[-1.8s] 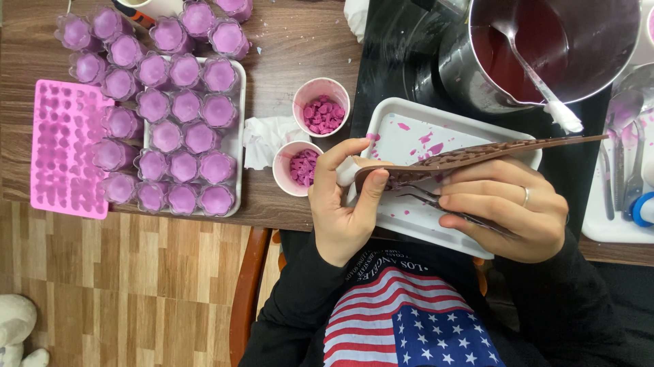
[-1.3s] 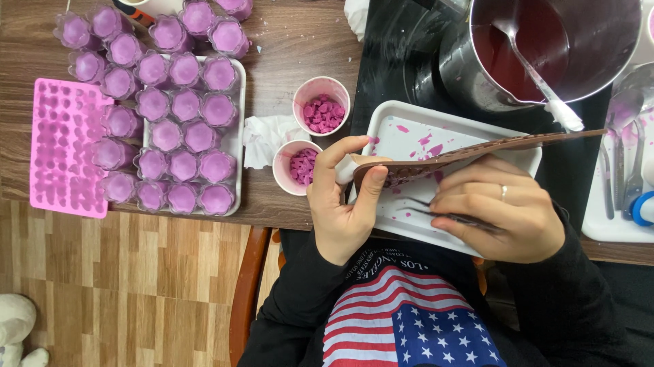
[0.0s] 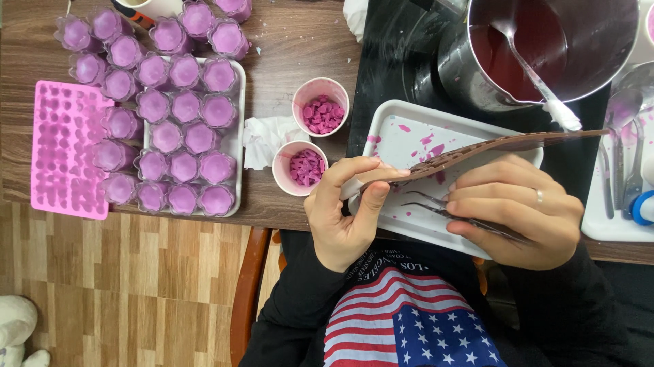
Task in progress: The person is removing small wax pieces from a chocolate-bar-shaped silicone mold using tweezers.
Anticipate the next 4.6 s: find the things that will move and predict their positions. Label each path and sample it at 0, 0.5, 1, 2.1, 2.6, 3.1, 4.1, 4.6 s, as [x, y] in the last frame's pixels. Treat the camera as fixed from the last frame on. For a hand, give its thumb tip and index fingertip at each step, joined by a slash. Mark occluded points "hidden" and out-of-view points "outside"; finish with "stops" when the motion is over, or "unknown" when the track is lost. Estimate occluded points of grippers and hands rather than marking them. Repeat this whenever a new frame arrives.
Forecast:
brown silicone alphabet mold: [473, 152] [474, 152] [475, 151] [473, 150] [452, 156] [447, 159] [442, 183] [446, 183]
curved metal tweezers: [465, 215] [469, 214] [458, 207] [617, 199] [595, 176] [561, 176] [590, 182] [579, 177]
left hand: [386, 184]/[372, 161] [385, 181]/[369, 158] [382, 178]/[366, 157] [396, 169]/[400, 152] [365, 175]/[366, 159] [367, 175]/[368, 162] [370, 153]/[357, 123] [423, 159]/[412, 123]
right hand: [442, 228]/[454, 206] [444, 226]/[458, 202] [434, 212]/[440, 192] outside/[627, 184] [615, 169]/[565, 184] [524, 155]/[550, 139] [549, 169]/[546, 164] [543, 171]/[541, 164]

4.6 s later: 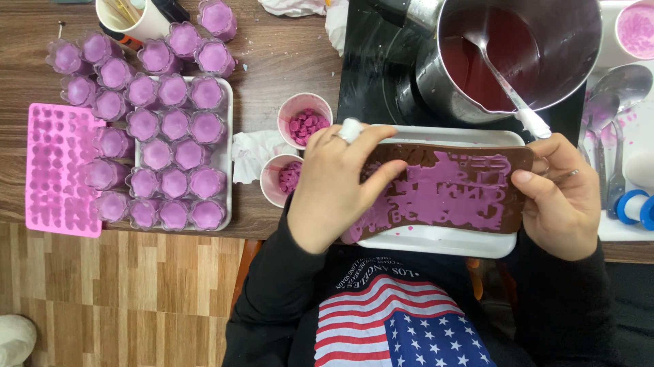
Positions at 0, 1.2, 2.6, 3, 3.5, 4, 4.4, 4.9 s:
brown silicone alphabet mold: [429, 189] [421, 194] [417, 197] [416, 197] [411, 189] [403, 175] stops
curved metal tweezers: [557, 178] [545, 214] [472, 210] [472, 209] [509, 214] [474, 253] [489, 239] [521, 190]
small purple wax letter: hidden hidden [437, 180] [442, 181] [462, 176] [430, 204] [418, 205] [405, 203]
left hand: [404, 166]/[391, 133] [430, 168]/[438, 139] [425, 163]/[425, 135] [429, 162]/[427, 131] [422, 155]/[426, 129] [436, 232]/[424, 189] [422, 224]/[418, 185] [408, 221]/[406, 181]
right hand: [523, 174]/[521, 166] [492, 178]/[507, 171] [442, 183]/[441, 164] [446, 182]/[453, 177] [467, 181]/[474, 171] [438, 214]/[439, 204] [438, 207]/[447, 198] [550, 183]/[494, 176]

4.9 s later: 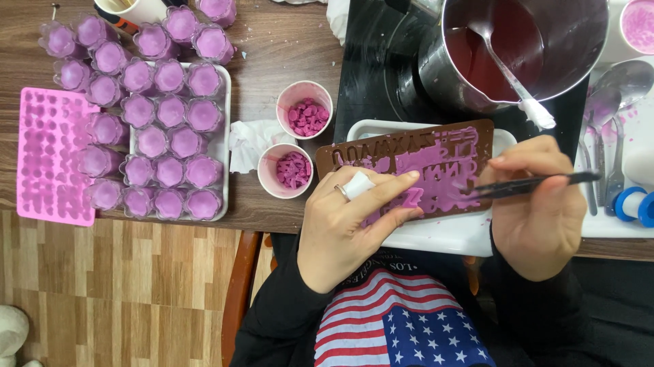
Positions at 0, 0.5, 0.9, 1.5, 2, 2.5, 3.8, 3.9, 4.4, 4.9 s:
curved metal tweezers: [531, 186] [499, 182] [490, 183] [484, 183] [489, 187] [496, 193] [503, 209] [509, 206] [495, 192] [481, 188]
small purple wax letter: [413, 197] [413, 197] [417, 201] [420, 205] [423, 205] [428, 212] [439, 233] [435, 226] [426, 222] [426, 226]
left hand: [415, 216]/[414, 174] [413, 216]/[418, 173] [416, 218]/[423, 176] [416, 220]/[430, 181] [421, 219]/[429, 182] [428, 231]/[437, 190] [436, 257]/[452, 219] [431, 247]/[446, 209] [421, 241]/[437, 204] [420, 243]/[438, 211]
right hand: [562, 179]/[503, 170] [478, 195]/[483, 180] [466, 198]/[471, 183] [462, 200]/[464, 178] [465, 198]/[470, 191] [471, 206]/[477, 198] [473, 222]/[472, 199] [480, 219]/[479, 199] [478, 208]/[475, 188] [464, 207]/[457, 191]

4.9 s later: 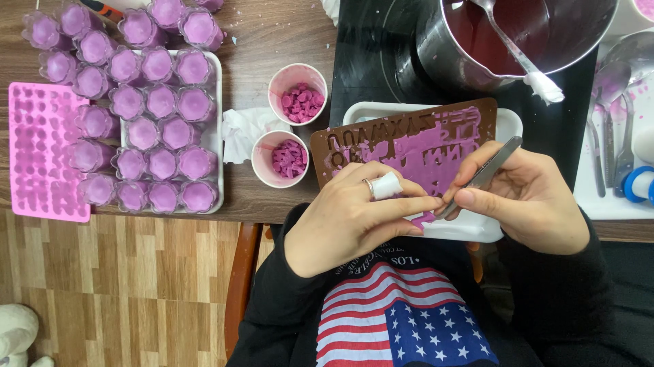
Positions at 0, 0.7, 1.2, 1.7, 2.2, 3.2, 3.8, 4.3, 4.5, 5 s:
curved metal tweezers: [482, 176] [489, 172] [492, 172] [496, 172] [497, 172] [494, 184] [495, 185] [511, 183] [517, 183] [499, 177]
small purple wax letter: [424, 217] [428, 204] [428, 201] [431, 200] [431, 201] [429, 200] [434, 211] [428, 201] stops
left hand: [418, 236]/[436, 202] [422, 222]/[446, 184] [426, 221]/[437, 182] [422, 213]/[425, 189] [422, 215]/[423, 191] [423, 217]/[424, 192] [429, 229]/[434, 206] [421, 217]/[425, 189] [421, 211]/[426, 184] [425, 214]/[423, 189]
right hand: [465, 196]/[457, 180] [468, 186]/[468, 171] [470, 188]/[469, 172] [473, 189]/[473, 172] [473, 187]/[472, 173] [468, 201]/[469, 179] [467, 208]/[467, 185] [488, 197]/[491, 176] [491, 196]/[497, 181] [473, 188]/[479, 175]

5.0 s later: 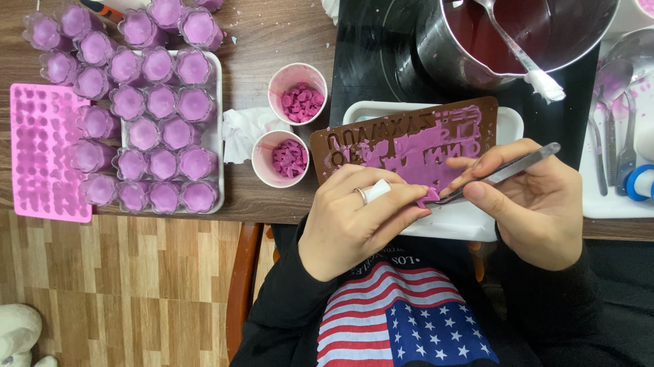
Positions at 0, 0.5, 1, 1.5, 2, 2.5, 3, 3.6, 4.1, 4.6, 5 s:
curved metal tweezers: [498, 176] [498, 176] [508, 180] [516, 178] [498, 184] [497, 184] [490, 181] [500, 177] [502, 184] [509, 181] [514, 178]
small purple wax letter: [428, 196] [429, 197] [430, 198] [425, 192] [425, 199] [426, 205] [428, 208] [429, 208] [428, 207] [425, 204] [412, 192]
left hand: [423, 213]/[421, 188] [422, 213]/[421, 188] [421, 214]/[425, 189] [424, 210]/[421, 185] [424, 211]/[421, 192] [423, 217]/[422, 199] [424, 219]/[422, 203] [427, 223]/[422, 208] [427, 222]/[421, 208] [426, 216]/[419, 203] [411, 203]/[406, 186]
right hand: [471, 188]/[477, 174] [470, 189]/[479, 176] [476, 188]/[486, 179] [495, 180]/[509, 173] [475, 188]/[489, 186] [475, 190]/[485, 183] [473, 187]/[481, 180] [486, 184]/[495, 181] [479, 190]/[494, 185] [486, 185]/[501, 174] [489, 180]/[505, 173]

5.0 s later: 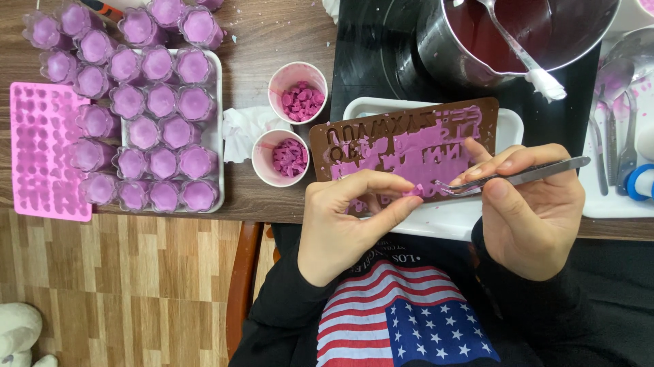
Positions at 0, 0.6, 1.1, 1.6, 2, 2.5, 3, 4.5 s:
curved metal tweezers: [516, 178] [505, 179] [485, 179] [486, 181] [493, 183] [492, 181] [492, 176] [477, 182]
small purple wax letter: [414, 192] [414, 202] [418, 206] [420, 209] [425, 211] [427, 207] [426, 206] [317, 159]
left hand: [412, 203]/[407, 187] [409, 200]/[423, 182] [413, 205]/[418, 193] [417, 207]/[422, 194] [418, 209]/[425, 197] [423, 207]/[427, 194] [421, 205]/[426, 191] [320, 165]/[303, 145]
right hand: [490, 181]/[506, 174] [475, 187]/[489, 177] [460, 195]/[464, 174] [461, 196]/[466, 177] [465, 198]/[476, 190] [468, 196]/[477, 184] [466, 189]/[474, 178] [440, 180]/[457, 167]

